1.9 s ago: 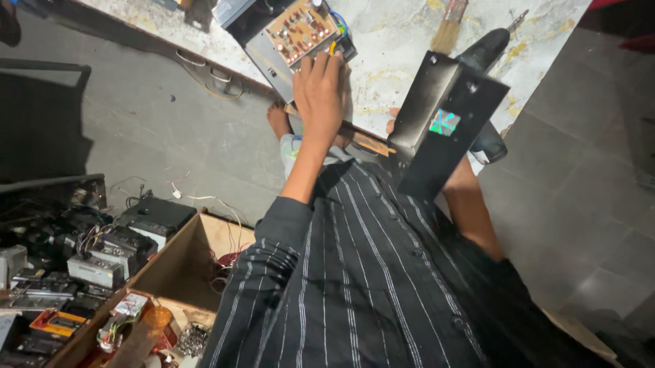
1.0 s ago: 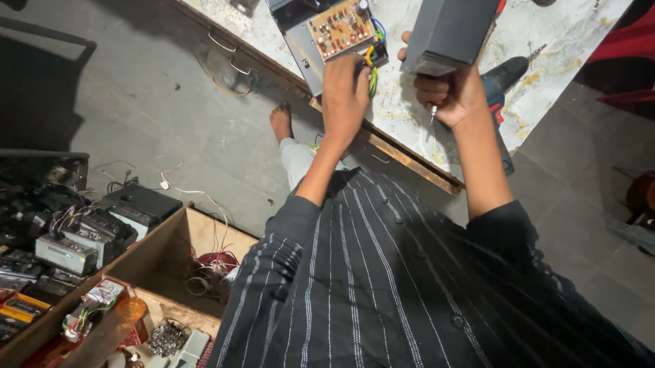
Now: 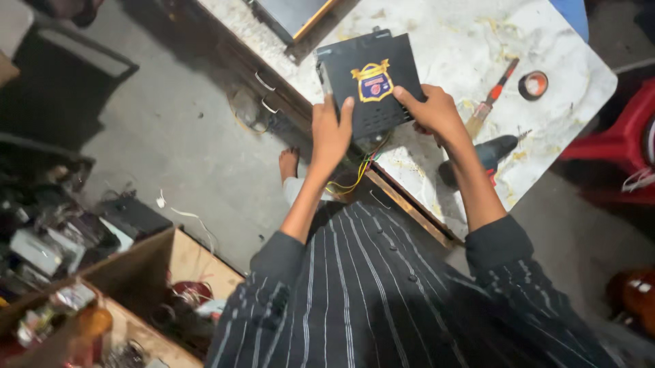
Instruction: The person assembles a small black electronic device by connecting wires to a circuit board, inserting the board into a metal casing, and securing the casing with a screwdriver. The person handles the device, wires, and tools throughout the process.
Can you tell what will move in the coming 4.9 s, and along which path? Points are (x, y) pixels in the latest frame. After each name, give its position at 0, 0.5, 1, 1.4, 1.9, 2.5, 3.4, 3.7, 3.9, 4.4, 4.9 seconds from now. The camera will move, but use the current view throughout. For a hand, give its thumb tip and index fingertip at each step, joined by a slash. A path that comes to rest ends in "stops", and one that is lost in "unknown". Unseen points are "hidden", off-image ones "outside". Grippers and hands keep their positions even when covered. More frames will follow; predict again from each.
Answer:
black metal cover with shield sticker: (372, 86) (378, 79) (370, 84) (370, 90) (357, 118) (348, 117) (335, 112) (334, 109) (334, 106) (334, 99) (325, 96)
black device chassis with circuit board: (358, 77) (370, 72) (364, 76) (363, 81) (355, 106) (345, 106) (332, 103) (331, 100) (330, 98) (329, 91) (323, 88)
stubby red screwdriver: (440, 138) (447, 126) (435, 130) (426, 135) (381, 156) (324, 183) hidden hidden hidden hidden hidden
left hand: (351, 100)/(333, 94) (356, 89)/(336, 87) (346, 94)/(326, 87) (343, 70)/(325, 52) (334, 68)/(332, 62) (327, 71)/(331, 55) (313, 63)/(322, 52) (311, 61)/(320, 49) (309, 59)/(318, 47) (304, 50)/(316, 46) (318, 82)/(301, 45)
right hand: (397, 89)/(409, 108) (401, 77)/(415, 99) (389, 85)/(405, 108) (399, 99)/(400, 106) (378, 138)/(403, 143) (337, 133)/(335, 151) (333, 125)/(336, 139) (336, 125)/(331, 145) (336, 122)/(329, 143) (338, 113)/(329, 135) (326, 109)/(321, 125)

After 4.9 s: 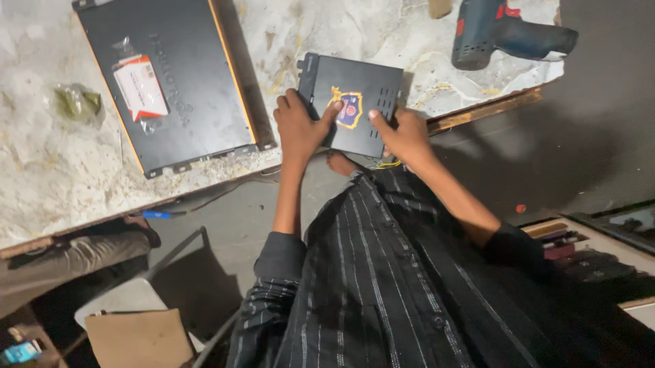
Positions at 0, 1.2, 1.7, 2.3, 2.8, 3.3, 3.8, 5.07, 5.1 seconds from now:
black metal cover with shield sticker: (356, 106) (378, 152) (383, 147) (371, 138) (405, 138) (453, 105) (480, 93) (489, 86) (489, 86)
black device chassis with circuit board: (348, 104) (367, 148) (371, 140) (359, 131) (375, 125) (411, 91) (425, 78) (433, 74) (434, 74)
stubby red screwdriver: hidden (509, 146) (542, 147) (545, 140) (567, 147) (579, 122) (603, 85) (613, 69) (614, 70)
bundle of multicolored wires: (387, 164) (457, 144) (479, 143) (486, 137) (535, 144) hidden hidden hidden hidden
left hand: (340, 106)/(299, 101) (332, 156)/(345, 121) (333, 147)/(343, 119) (310, 159)/(317, 115) (287, 154)/(304, 107) (356, 150)/(331, 90) (328, 104)/(338, 84) (344, 94)/(352, 62) (347, 96)/(351, 62)
right hand: (371, 114)/(377, 124) (447, 157)/(441, 115) (468, 153)/(468, 129) (464, 147)/(474, 129) (517, 148)/(534, 120) (489, 156)/(548, 76) (531, 102)/(562, 46) (545, 81)/(579, 33) (543, 80)/(578, 33)

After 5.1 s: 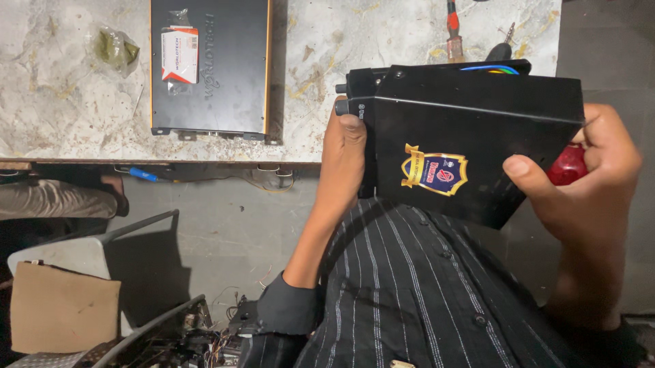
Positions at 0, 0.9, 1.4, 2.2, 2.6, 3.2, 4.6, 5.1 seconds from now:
black metal cover with shield sticker: (471, 148) (452, 140) (455, 142) (459, 139) (455, 142) (454, 141) (377, 105) (372, 110)
black device chassis with circuit board: (430, 125) (427, 136) (428, 140) (432, 139) (430, 141) (427, 139) (372, 109) (361, 114)
stubby red screwdriver: (568, 166) (553, 135) (560, 133) (565, 133) (562, 137) (562, 133) hidden (433, 109)
bundle of multicolored wires: hidden (540, 120) (547, 117) (548, 118) (545, 121) (544, 118) (440, 156) (440, 156)
left hand: (353, 116)/(366, 94) (353, 107)/(344, 70) (354, 109)/(344, 70) (356, 109)/(347, 70) (357, 109)/(350, 73) (357, 110)/(351, 73) (330, 80)/(310, 75) (411, 157)/(378, 110)
right hand: (513, 157)/(548, 129) (499, 125)/(512, 109) (501, 127)/(498, 97) (512, 127)/(515, 105) (510, 131)/(517, 114) (506, 129)/(518, 114) (391, 72)/(412, 75) (413, 83)/(402, 83)

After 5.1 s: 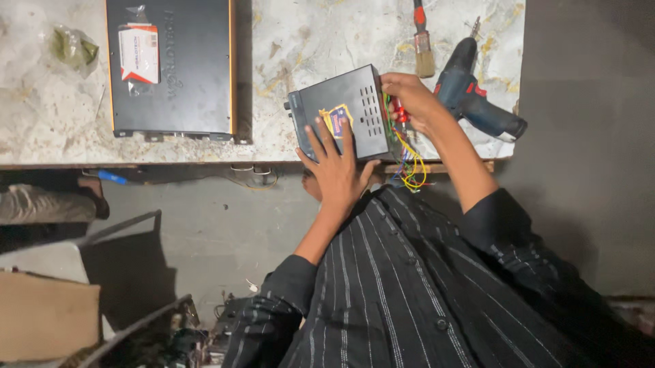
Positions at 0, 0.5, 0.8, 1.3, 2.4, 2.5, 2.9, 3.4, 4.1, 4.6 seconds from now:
black metal cover with shield sticker: (342, 114) (354, 114) (337, 113) (324, 112) hidden hidden (338, 50) stops
black device chassis with circuit board: (334, 117) (347, 120) (347, 120) (347, 120) (347, 120) (347, 120) (342, 124) stops
stubby red screwdriver: (401, 114) (415, 119) hidden hidden hidden hidden hidden hidden hidden hidden
bundle of multicolored wires: (409, 158) (420, 155) (420, 155) (413, 148) (412, 143) (412, 142) (410, 142) (408, 142) (406, 142) (406, 137)
left hand: (379, 162)/(344, 117) (379, 159)/(340, 126) (360, 158)/(320, 133) (348, 153)/(320, 147) unknown
right hand: (381, 88)/(371, 87) (387, 97)/(385, 94) (386, 94)/(384, 87) (380, 92)/(379, 89) (387, 92)/(384, 90) (385, 92)/(383, 90) (380, 92)/(378, 90) (376, 89)/(377, 87) stops

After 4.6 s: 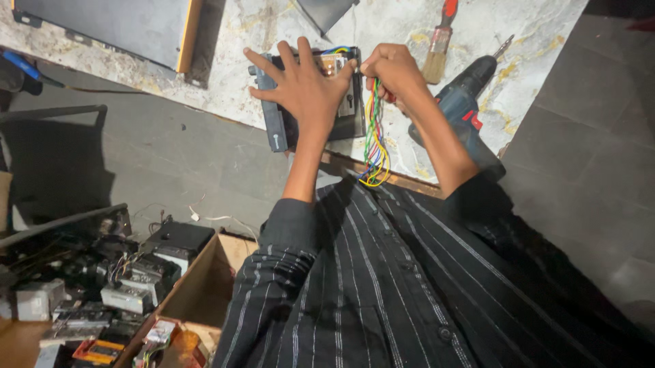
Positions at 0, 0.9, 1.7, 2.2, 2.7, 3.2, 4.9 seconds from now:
black metal cover with shield sticker: (325, 11) (325, 11) (325, 11) (325, 11) (325, 11) (325, 11) outside
bundle of multicolored wires: (375, 141) (375, 147) (379, 145) (381, 145) (379, 144) (377, 147) (359, 155)
left hand: (349, 63)/(302, 41) (348, 75)/(300, 43) (352, 75)/(299, 38) (352, 66)/(301, 40) (351, 69)/(300, 41) (351, 70)/(304, 45) (238, 23)/(273, 36)
right hand: (364, 66)/(365, 69) (359, 73)/(363, 68) (364, 69)/(370, 66) (369, 76)/(371, 69) (357, 70)/(372, 69) (353, 70)/(373, 71) outside

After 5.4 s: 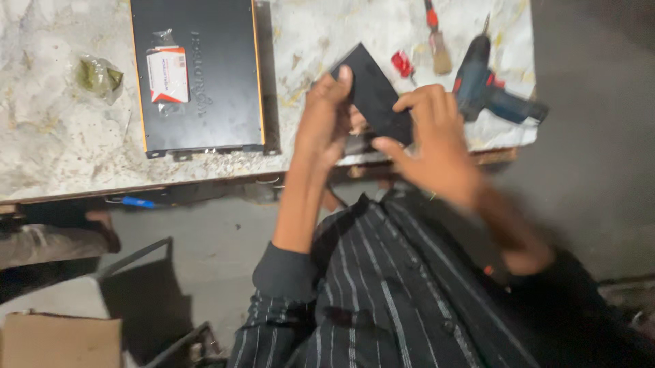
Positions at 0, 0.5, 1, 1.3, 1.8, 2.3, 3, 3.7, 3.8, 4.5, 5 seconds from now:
black metal cover with shield sticker: (372, 94) (347, 156) (341, 126) (342, 129) (338, 133) (342, 131) (358, 123) (352, 123) (353, 123) (346, 130) (355, 124)
black device chassis with circuit board: (360, 138) (360, 138) (360, 138) (360, 138) (360, 138) (360, 138) (360, 138) (344, 130) stops
left hand: (346, 71)/(360, 73) (352, 91)/(348, 102) (381, 44)/(353, 71) (383, 49)/(355, 78) (374, 58)/(350, 84) (378, 52)/(350, 80) (385, 46)/(368, 76) (306, 80)/(322, 80) (313, 81)/(323, 82) (341, 102)/(325, 87) (314, 85)/(315, 82)
right hand: (393, 135)/(410, 101) (383, 177)/(374, 167) (360, 149)/(345, 158) (362, 151)/(346, 153) (359, 155)/(341, 154) (363, 152)/(344, 158) (368, 156)/(366, 151) (369, 155)/(369, 148) (370, 155)/(368, 147) (356, 168)/(361, 177) (382, 121)/(391, 120)

